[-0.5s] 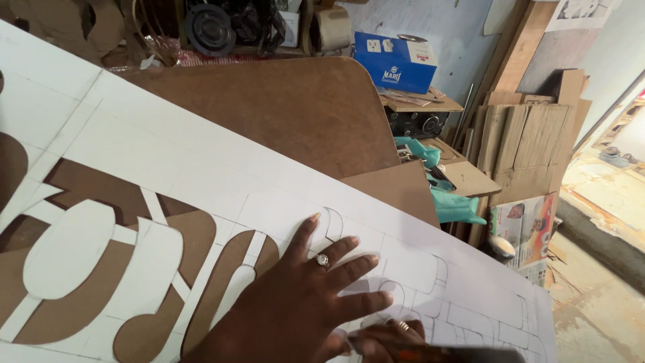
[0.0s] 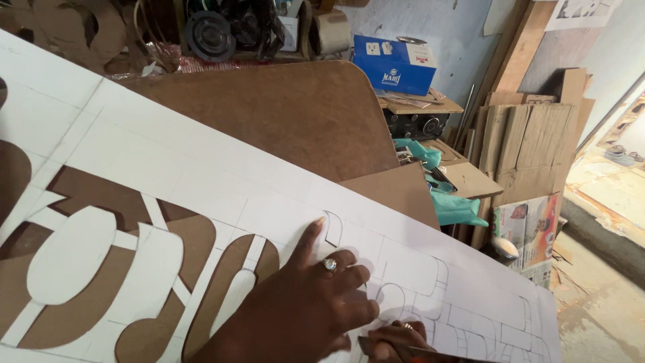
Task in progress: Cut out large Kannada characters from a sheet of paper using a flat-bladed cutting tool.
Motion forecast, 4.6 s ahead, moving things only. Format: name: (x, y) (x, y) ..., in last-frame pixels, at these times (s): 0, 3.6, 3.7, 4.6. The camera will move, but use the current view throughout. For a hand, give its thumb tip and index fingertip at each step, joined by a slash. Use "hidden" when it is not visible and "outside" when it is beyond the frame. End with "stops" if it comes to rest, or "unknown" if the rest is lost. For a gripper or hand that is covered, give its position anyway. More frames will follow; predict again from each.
flat metal cutting blade: (413, 354) hidden (421, 304) (353, 231)
left hand: (348, 351)/(376, 310) outside/(264, 293) outside/(263, 296) (242, 325)/(238, 296)

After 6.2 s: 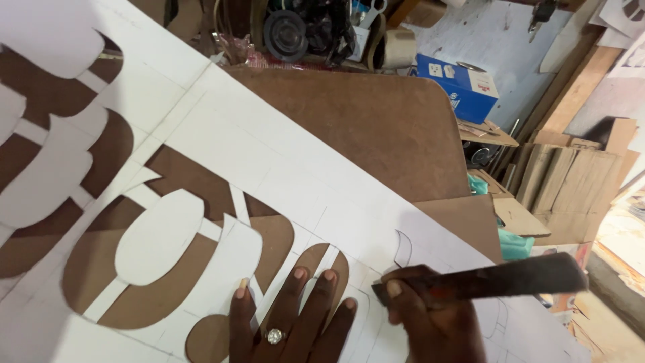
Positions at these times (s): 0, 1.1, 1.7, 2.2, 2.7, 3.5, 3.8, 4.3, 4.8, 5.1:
flat metal cutting blade: (482, 281) (414, 251) (435, 255) (445, 259) (452, 271) (489, 303) (473, 292) (459, 270) (463, 273) (467, 281)
left hand: (347, 334)/(342, 301) (347, 332)/(344, 307) (347, 331)/(343, 303) (342, 327)/(342, 302) (341, 324)/(339, 300) (356, 333)/(357, 301) (367, 349)/(363, 302) (362, 344)/(360, 299) outside/(358, 298) outside/(359, 297)
right hand: (391, 289)/(386, 290) (370, 293)/(368, 289) (373, 293)/(370, 290) (377, 294)/(379, 292) (375, 288)/(378, 300) (399, 297)/(397, 306) (393, 299)/(392, 298) (389, 291)/(389, 294) (384, 294)/(385, 300) (389, 297)/(390, 305)

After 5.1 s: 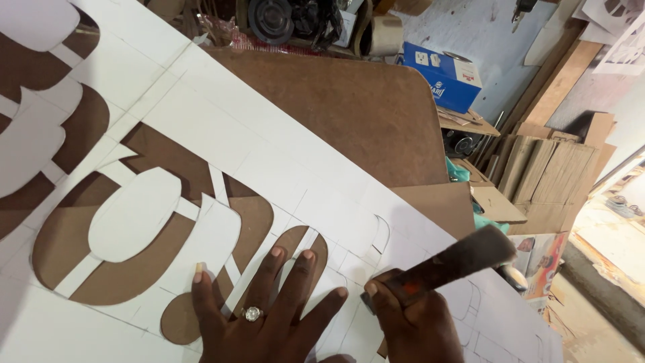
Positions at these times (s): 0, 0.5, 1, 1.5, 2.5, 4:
flat metal cutting blade: (443, 267) (446, 284) (480, 282) (459, 231) (405, 198) (392, 222)
left hand: (347, 357)/(338, 282) (346, 358)/(338, 279) outside/(341, 284) (338, 342)/(341, 287) (336, 334)/(338, 286) (333, 331)/(334, 293)
right hand: (369, 283)/(370, 292) (368, 289)/(370, 303) (400, 288)/(393, 285) (378, 256)/(373, 255) (356, 247)/(361, 249) (368, 267)/(365, 262)

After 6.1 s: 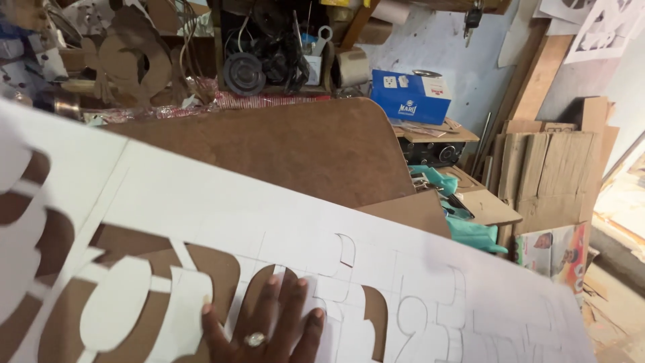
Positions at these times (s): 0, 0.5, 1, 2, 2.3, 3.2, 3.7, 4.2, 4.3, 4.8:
flat metal cutting blade: hidden hidden hidden (445, 238) (438, 227) (432, 237) (438, 250) (434, 265) (433, 265) (426, 275)
long white paper stencil sheet: (247, 282) (271, 282) (274, 282) (286, 253) (286, 253) (283, 253) (279, 255) (276, 254) stops
left hand: (316, 318)/(304, 290) (348, 320)/(344, 277) (349, 311)/(344, 258) (343, 289)/(333, 252) (343, 286)/(333, 252) (340, 285)/(328, 252) (338, 288)/(326, 253) (335, 290)/(324, 251) (334, 291)/(324, 251) (330, 296)/(322, 251)

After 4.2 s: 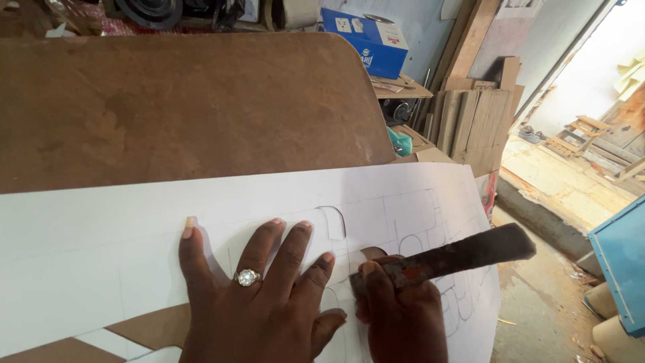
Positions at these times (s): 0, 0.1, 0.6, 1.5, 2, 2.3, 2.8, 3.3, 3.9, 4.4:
flat metal cutting blade: (445, 260) (445, 261) (441, 276) (437, 285) (431, 283) (427, 276) (453, 264) (464, 296) (472, 289) (448, 304)
long white paper stencil sheet: (250, 274) (250, 274) (245, 278) (240, 279) (240, 279) (240, 279) (251, 284) (246, 287) (245, 279) (247, 281)
left hand: (340, 316)/(318, 262) (338, 317)/(318, 262) (332, 322)/(314, 262) (308, 293)/(309, 263) (310, 297)/(312, 261) (311, 302)/(313, 260) (334, 324)/(319, 263) (330, 316)/(324, 267) (319, 345)/(324, 323) (326, 336)/(314, 302)
right hand: (368, 262)/(362, 266) (370, 261)/(359, 270) (369, 265)/(352, 282) (369, 266)/(351, 285) (365, 267)/(345, 294) (360, 271)/(343, 289) (376, 263)/(368, 262) (380, 290)/(369, 285) (409, 285)/(390, 275) (367, 314)/(365, 315)

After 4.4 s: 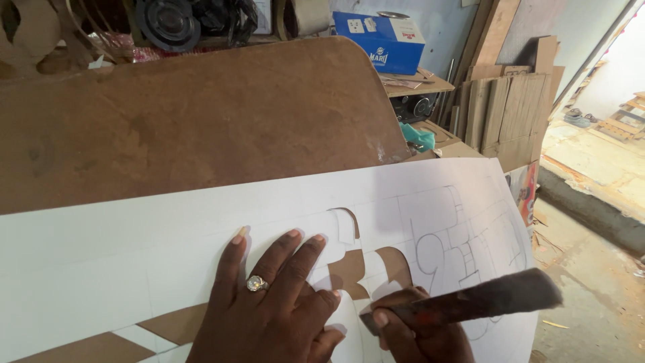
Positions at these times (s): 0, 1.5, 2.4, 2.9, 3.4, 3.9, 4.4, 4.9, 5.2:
flat metal cutting blade: (464, 304) (455, 309) hidden hidden (480, 317) (462, 299) (457, 283) (457, 289) (457, 294)
long white paper stencil sheet: (264, 280) (261, 278) (260, 277) (260, 273) (257, 279) (254, 272) stops
left hand: (338, 333)/(325, 299) (331, 336)/(315, 300) (329, 336)/(312, 301) (329, 334)/(311, 298) (334, 341)/(314, 297) (341, 328)/(308, 295) (342, 321)/(309, 288) stops
right hand: (382, 313)/(381, 314) (375, 329)/(374, 320) unknown

